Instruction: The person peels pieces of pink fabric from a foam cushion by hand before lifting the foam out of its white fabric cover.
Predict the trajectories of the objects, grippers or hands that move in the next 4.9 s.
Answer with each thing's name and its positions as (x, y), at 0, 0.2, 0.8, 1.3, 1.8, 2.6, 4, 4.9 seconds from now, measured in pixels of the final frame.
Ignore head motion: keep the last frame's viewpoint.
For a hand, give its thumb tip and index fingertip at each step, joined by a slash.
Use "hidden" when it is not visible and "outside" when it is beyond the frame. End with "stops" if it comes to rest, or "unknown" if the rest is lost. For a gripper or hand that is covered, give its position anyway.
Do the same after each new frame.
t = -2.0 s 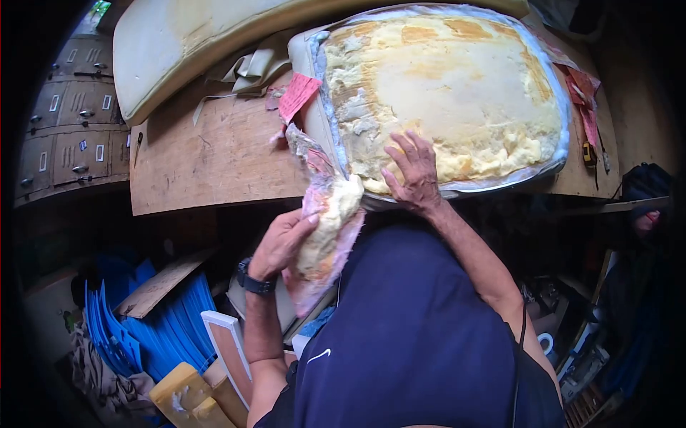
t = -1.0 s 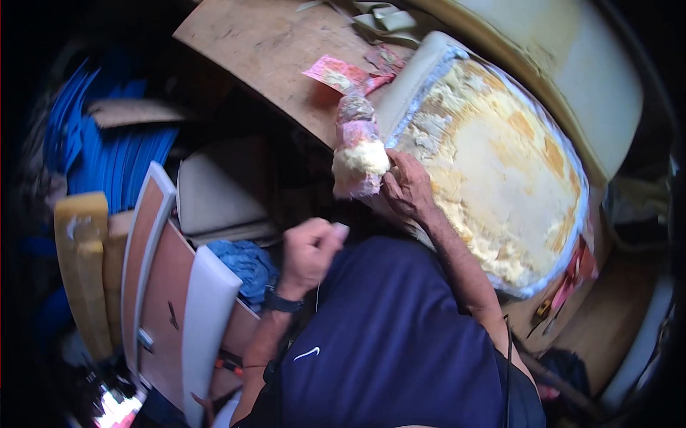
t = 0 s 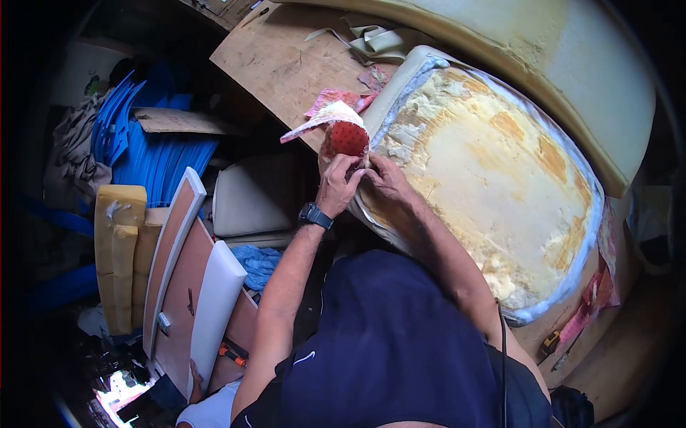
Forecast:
pink fabric piece with foam residue: (339, 126) (340, 123) (347, 116) (350, 118) (347, 128) (342, 129) (341, 136) (340, 135)
left hand: (362, 170)/(357, 161) (356, 163)/(354, 157) (358, 156)/(355, 157) (360, 147)/(360, 153) (358, 163)/(358, 164) (350, 157)/(356, 163) (338, 154)/(349, 150) (340, 164)/(350, 157)
right hand: (363, 172)/(362, 156) (364, 171)/(361, 158) (362, 164)/(366, 160) (360, 166)/(368, 148) (370, 159)/(375, 158) (352, 166)/(358, 159) stops

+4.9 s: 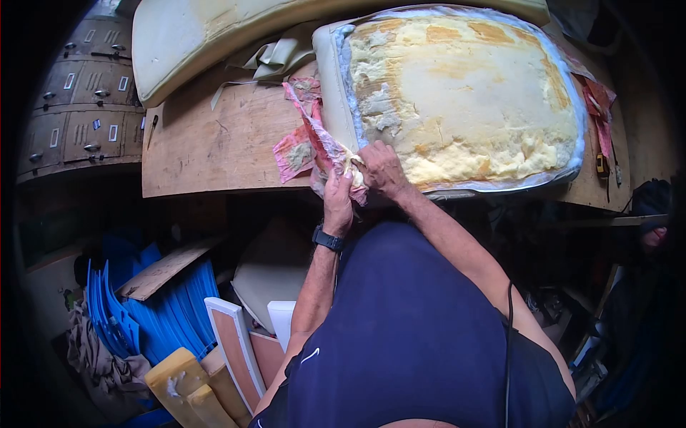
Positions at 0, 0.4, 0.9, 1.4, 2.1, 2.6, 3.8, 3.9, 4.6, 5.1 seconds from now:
pink fabric piece with foam residue: (325, 148) (326, 137) (322, 139) (310, 170) (261, 247) (240, 276) (557, 248) (597, 236) (623, 131) (627, 137)
left hand: (347, 172)/(349, 160) (353, 159)/(347, 158) (348, 166)/(350, 163) (311, 208)/(317, 195) (256, 259)/(251, 242) (229, 315)/(215, 284) (483, 147)/(478, 120) (486, 157)/(481, 126) (484, 152)/(481, 121) (584, 182)/(585, 173)
right hand: (354, 164)/(361, 159) (358, 161)/(357, 157) (356, 165)/(358, 158) (363, 149)/(362, 146) (379, 167)/(376, 154) (321, 193)/(299, 172) (559, 261)/(560, 250) (598, 257)/(600, 247) (614, 158)/(627, 150) (580, 127)/(573, 118)

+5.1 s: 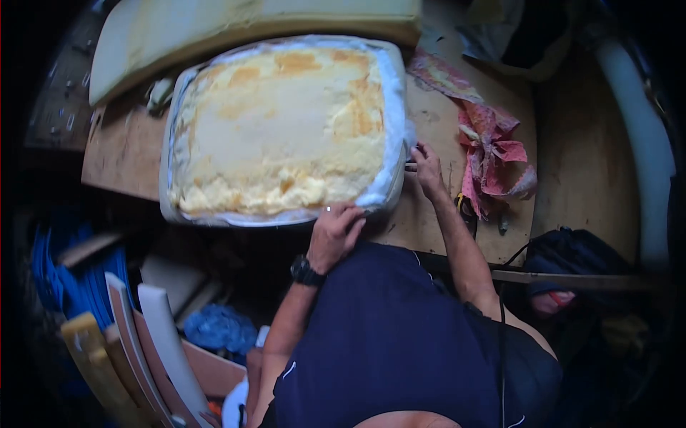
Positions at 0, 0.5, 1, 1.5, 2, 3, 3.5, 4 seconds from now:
foam cushion in white cover: (284, 131) (282, 134) (286, 131) (287, 123) (297, 70) (260, 81) (285, 107) (277, 141)
left hand: (360, 223)/(360, 212) (367, 218)/(365, 209) (366, 216)/(358, 209) (364, 199)/(360, 198) outside (430, 43)/(406, 33) (240, 208)/(210, 207) (261, 243)/(267, 230)
right hand: (411, 156)/(408, 146) (400, 201)/(396, 192) (410, 204)/(408, 191) (447, 213)/(446, 208) (465, 153)/(548, 115) (440, 122)/(479, 67) (427, 191)/(461, 147) (396, 199)/(396, 186)

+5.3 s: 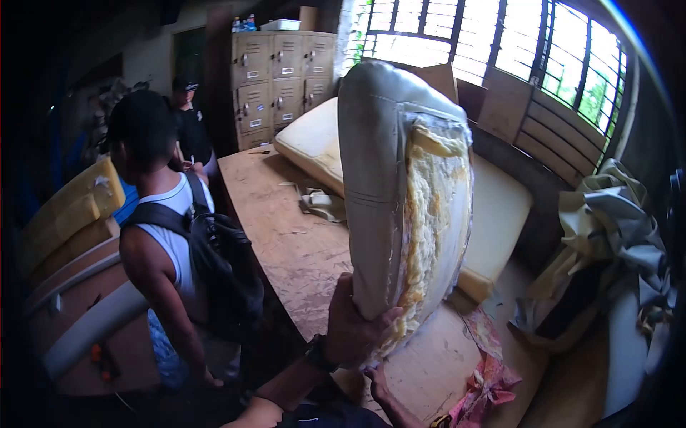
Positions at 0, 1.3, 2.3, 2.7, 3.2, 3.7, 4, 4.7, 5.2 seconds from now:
foam cushion in white cover: (407, 209) (424, 222) (373, 271) (346, 296) (352, 299) (365, 314) (375, 310) stops
pink fabric piece with foam residue: (482, 391) (482, 391) (482, 391) (482, 391) (482, 391) (482, 391) (482, 391) (486, 405) (517, 382)
left hand: (397, 312)/(372, 281) (369, 312)/(347, 273) (347, 259)/(335, 243) (288, 301)/(292, 303) (318, 339)/(316, 339) (319, 331)/(316, 334) (323, 332)/(322, 333) (380, 382)/(384, 377) (382, 381)/(385, 374)
right hand: (367, 369)/(374, 355) (358, 381)/(365, 366) (388, 383)/(392, 371) (423, 377)/(425, 374) (442, 318)/(437, 320) (439, 350)/(427, 353) (449, 352)/(434, 362) outside (548, 366)/(544, 369)

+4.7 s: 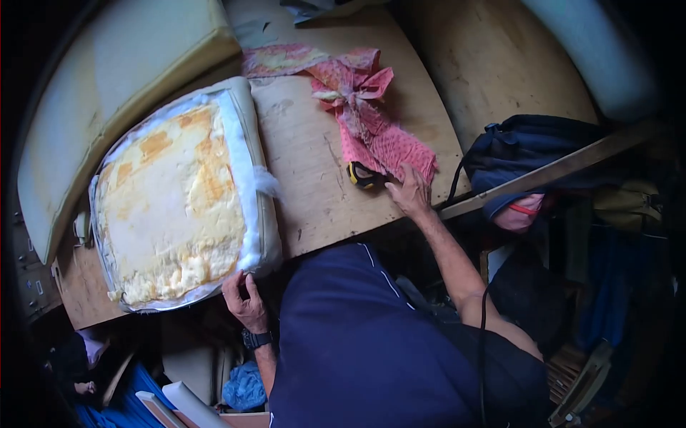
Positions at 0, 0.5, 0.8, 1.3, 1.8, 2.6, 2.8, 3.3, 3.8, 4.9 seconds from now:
pink fabric piece with foam residue: (377, 131) (381, 78) (343, 78) (338, 90) stops
thin knife with wrapped handle: hidden (416, 153) (416, 153) (406, 147) (405, 187) (265, 251) (259, 253) (254, 252) (253, 256) (249, 256)
left hand: (248, 277)/(241, 272) (248, 273)/(239, 266) (246, 271)/(237, 265) (256, 281)/(251, 277) (254, 275)/(251, 266) (262, 267)/(255, 264) (262, 266)/(256, 265) (263, 268)/(260, 268) stops
right hand: (389, 183)/(397, 171) (402, 34)/(400, 40) (346, 84)/(349, 67) (411, 156)/(414, 140) (419, 183)/(408, 190) (287, 263)/(284, 262) (280, 264)/(281, 264) (276, 263)/(279, 264) stops

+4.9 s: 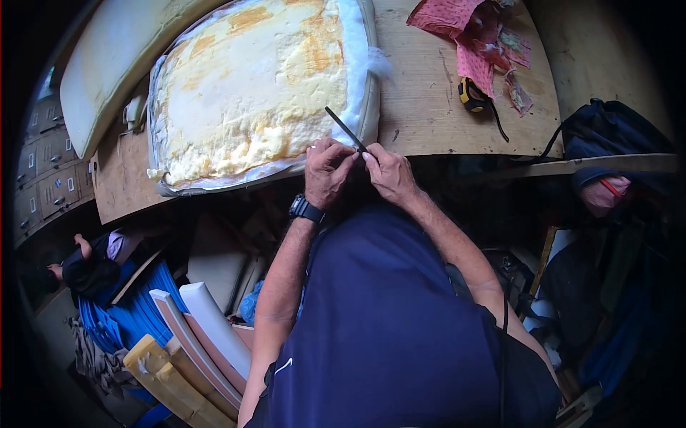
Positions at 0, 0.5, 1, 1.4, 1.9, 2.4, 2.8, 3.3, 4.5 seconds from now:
foam cushion in white cover: (262, 90) (263, 88) (264, 90) (262, 90) (261, 93) (255, 101) (257, 106) (254, 110) (250, 111)
thin knife with wrapped handle: (348, 131) (352, 133) (360, 148) (348, 146) (333, 137) (329, 100) (363, 156) (340, 166) hidden
left hand: (355, 157)/(351, 156) (353, 167)/(350, 165) (355, 186)/(353, 182) (353, 184)/(351, 180) (348, 191)/(346, 186) (355, 191)/(347, 174) (344, 195)/(350, 189) (344, 197)/(348, 190) (336, 213)/(342, 207)
right hand: (366, 155)/(369, 156) (370, 157)/(373, 159) (374, 169)/(377, 169) (364, 170)/(367, 169) (351, 163)/(352, 142) (339, 139)/(350, 122) (374, 179)/(375, 177) (363, 181)/(365, 178) (386, 193)/(386, 189)

